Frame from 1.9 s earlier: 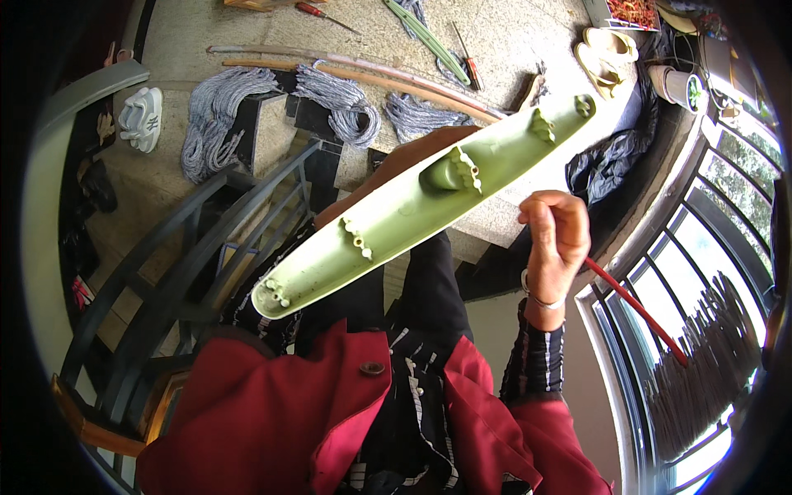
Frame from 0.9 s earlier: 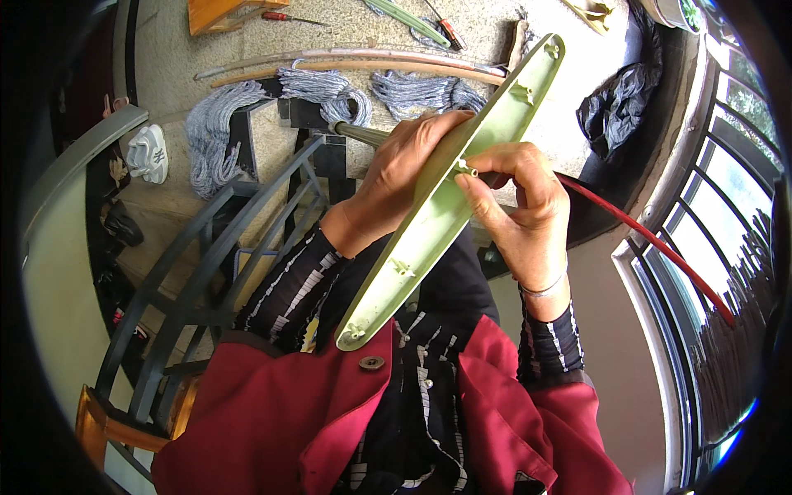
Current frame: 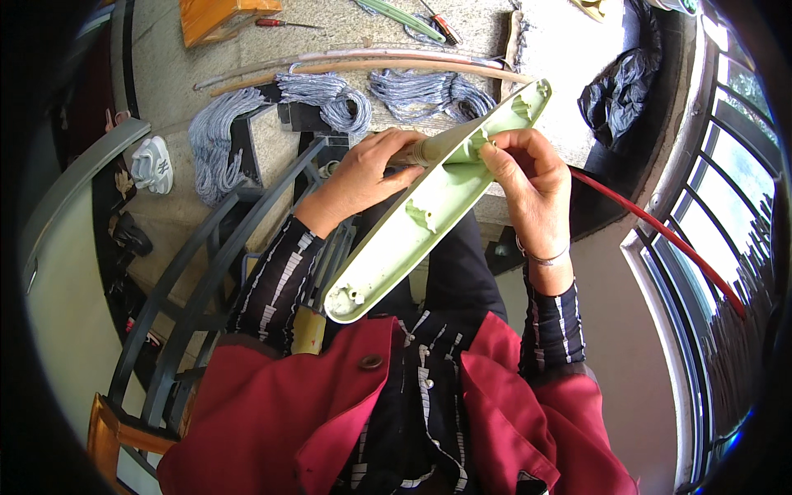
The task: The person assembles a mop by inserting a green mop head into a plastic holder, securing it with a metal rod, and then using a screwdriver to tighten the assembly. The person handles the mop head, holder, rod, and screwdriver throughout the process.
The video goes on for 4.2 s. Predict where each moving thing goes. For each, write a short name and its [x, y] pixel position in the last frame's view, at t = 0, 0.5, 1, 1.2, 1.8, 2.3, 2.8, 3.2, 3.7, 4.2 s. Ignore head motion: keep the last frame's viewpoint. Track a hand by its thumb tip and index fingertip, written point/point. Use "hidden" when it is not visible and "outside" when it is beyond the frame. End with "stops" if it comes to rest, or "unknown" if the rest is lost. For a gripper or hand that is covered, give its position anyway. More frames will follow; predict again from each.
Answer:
green plastic mop holder: [439, 155] [462, 147] [485, 148] [499, 158] [500, 169] [487, 168] [484, 166] [481, 165] [469, 159] [477, 172]
left hand: [421, 169]/[424, 138] [440, 159]/[445, 132] [472, 159]/[467, 151] [492, 168]/[485, 178] [480, 190]/[487, 220] [476, 211]/[460, 198] [473, 230]/[461, 220] [463, 227]/[448, 223] [456, 210]/[444, 200] [467, 231]/[466, 214]
right hand: [489, 150]/[492, 148] [547, 145]/[538, 137] [540, 150]/[514, 139] [556, 139]/[523, 120] [544, 119]/[513, 106] [535, 108]/[513, 99] [532, 116]/[489, 98] [509, 118]/[475, 115] [493, 106]/[480, 109] [515, 118]/[482, 105]

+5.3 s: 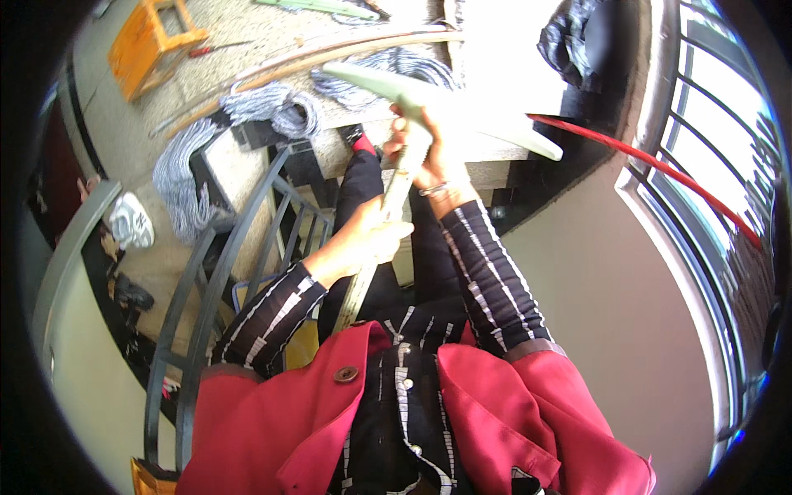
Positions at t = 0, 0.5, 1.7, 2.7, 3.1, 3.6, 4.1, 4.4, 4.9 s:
green plastic mop holder: [406, 167] [410, 152] [398, 118] [379, 125] [374, 131] [378, 138] [381, 138] [385, 137] [392, 134]
left hand: [410, 229]/[395, 219] [396, 205]/[390, 204] [392, 177]/[394, 173] [372, 179]/[367, 161] [368, 188]/[359, 174] [375, 191]/[364, 176] [380, 192]/[369, 179] [386, 191]/[374, 178] [391, 190]/[378, 178]
right hand: [429, 104]/[398, 106] [438, 132]/[410, 131] [412, 119]/[389, 103] [395, 126]/[399, 110] [393, 134]/[397, 113] [400, 134]/[401, 113] [405, 137]/[402, 116] [409, 137]/[406, 116] [411, 134]/[414, 114]

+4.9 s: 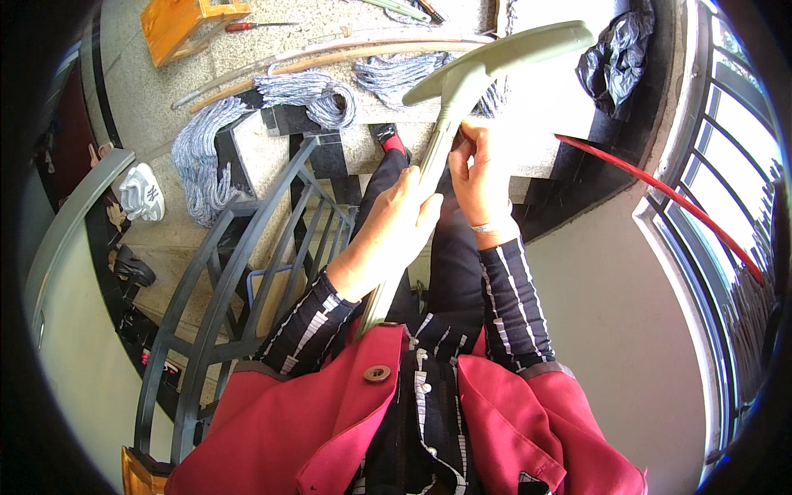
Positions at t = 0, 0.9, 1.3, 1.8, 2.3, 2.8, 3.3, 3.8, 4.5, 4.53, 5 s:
green plastic mop holder: [442, 141] [437, 137] [435, 139] [433, 146] [435, 150] [435, 152] [433, 161] [430, 170] [430, 170] [430, 171] [367, 133]
left hand: [435, 198]/[423, 184] [426, 183]/[428, 180] [424, 188]/[419, 176] [421, 199]/[412, 183] [418, 203]/[410, 183] [416, 208]/[409, 183] [420, 218]/[411, 196] [418, 219]/[413, 201] [421, 215]/[408, 197] [421, 216]/[408, 197] [363, 176]/[363, 165]
right hand: [460, 143]/[465, 124] [458, 144]/[459, 121] [456, 142]/[463, 123] [447, 149]/[457, 136] [449, 147]/[456, 135] [443, 157]/[449, 150] [447, 168]/[449, 163] [445, 171]/[449, 161] [443, 166]/[454, 156] [443, 166]/[454, 156] [444, 143]/[443, 143]

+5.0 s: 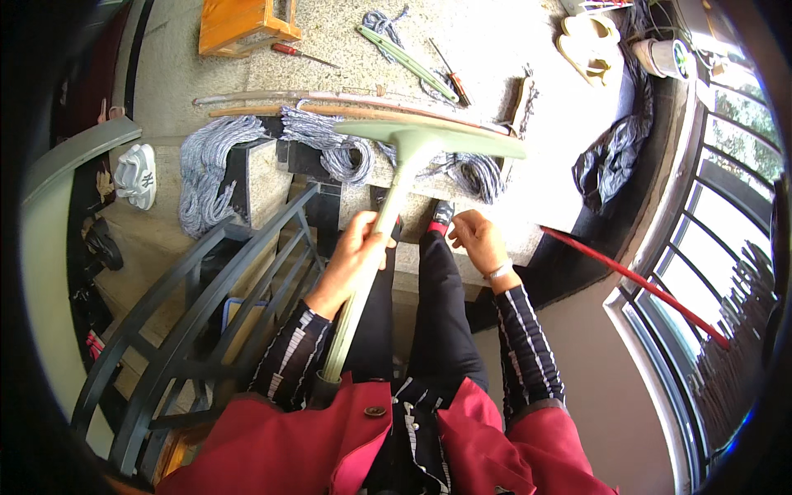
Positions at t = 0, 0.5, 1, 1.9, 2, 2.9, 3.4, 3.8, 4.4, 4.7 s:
green plastic mop holder: [397, 194] [328, 156] [308, 149] [331, 141] [344, 138] [427, 180] [430, 190] [455, 183] [556, 229] [600, 216]
red-handled flat screwdriver: [301, 54] [301, 54] [309, 51] [541, 69] [535, 95] [429, 362] [468, 344] [502, 311] [546, 280] [584, 254]
left hand: [385, 234]/[385, 223] [353, 202]/[344, 184] [345, 203]/[325, 178] [365, 196]/[353, 173] [373, 192]/[365, 171] [429, 214]/[430, 212] [433, 231]/[434, 233] [456, 270]/[454, 252] [503, 319]/[508, 279] [548, 303]/[547, 268]
right hand: [456, 220]/[454, 220] [460, 85]/[457, 79] [336, 68]/[344, 57] [575, 77]/[572, 78] [602, 124]/[596, 130] [418, 389]/[400, 384] [459, 358]/[447, 349] [483, 322]/[483, 330] [531, 281]/[520, 272] [564, 255]/[557, 255]

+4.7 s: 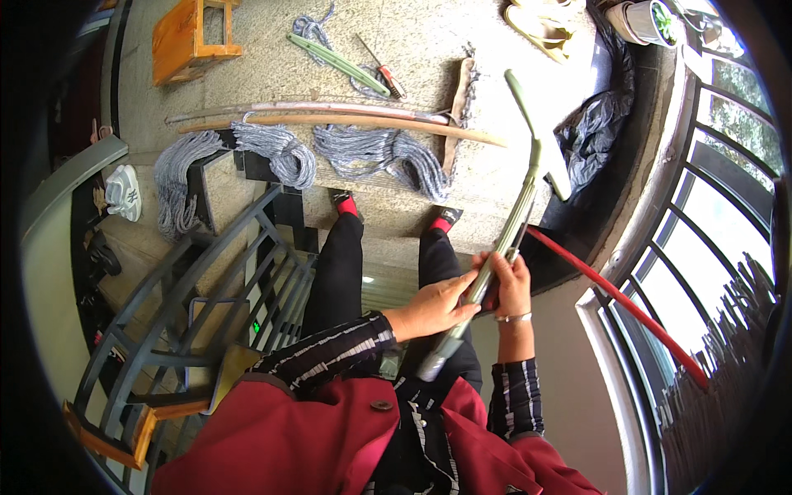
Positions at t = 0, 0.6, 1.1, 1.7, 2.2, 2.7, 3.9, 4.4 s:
green plastic mop holder: [516, 220] [547, 138] [541, 124] [535, 136] stops
red-handled flat screwdriver: [511, 256] [500, 224] [495, 207] hidden hidden hidden hidden hidden
wooden pole: [346, 119] [346, 119] [359, 128] [353, 122] [350, 117] [226, 453] stops
old worn mop with ragged head: [377, 109] [377, 109] [377, 109] [384, 114] [441, 101] [445, 115] outside [508, 395]
left hand: [473, 305]/[475, 268] [423, 144]/[426, 126] [421, 141]/[428, 129] [425, 152]/[431, 141] [420, 153]/[426, 145] [435, 159]/[446, 146] [620, 360]/[633, 358] [444, 303]/[434, 312]
right hand: [497, 254]/[491, 253] [527, 176]/[530, 176] [501, 179]/[500, 181] [459, 162]/[480, 157] [547, 162]/[562, 162] [533, 181]/[556, 181] unknown

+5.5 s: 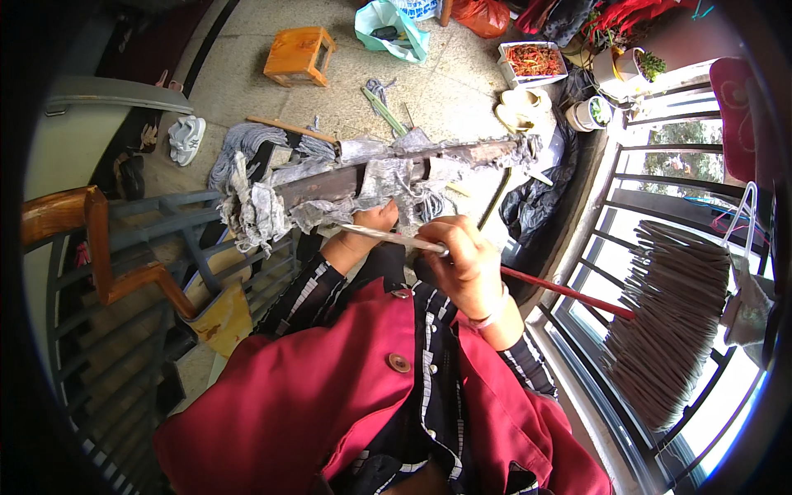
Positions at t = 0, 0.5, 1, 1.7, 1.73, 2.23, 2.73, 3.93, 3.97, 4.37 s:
red-handled flat screwdriver: [427, 246] [456, 233] [462, 267] [478, 251] [474, 251] [475, 259] [473, 246] [478, 294] [477, 296] [471, 304]
old worn mop with ragged head: [384, 179] [386, 194] [386, 207] [395, 221] [397, 222] [399, 230] [400, 206] [389, 193] [387, 193] [365, 204]
left hand: [396, 205]/[394, 198] [385, 220]/[386, 199] [379, 225]/[380, 203] [370, 239]/[369, 220] [367, 240]/[367, 221] [343, 256]/[340, 240] [413, 226]/[416, 212] [398, 203]/[391, 206] [395, 203]/[388, 206] [373, 213]/[371, 210]
right hand: [432, 246]/[429, 229] [441, 218]/[442, 192] [447, 235]/[445, 221] [444, 249]/[451, 207] [441, 252]/[448, 208] [433, 273]/[424, 257] [434, 258]/[423, 238] [470, 295]/[471, 288] [468, 299]/[470, 292] [463, 307]/[467, 299]

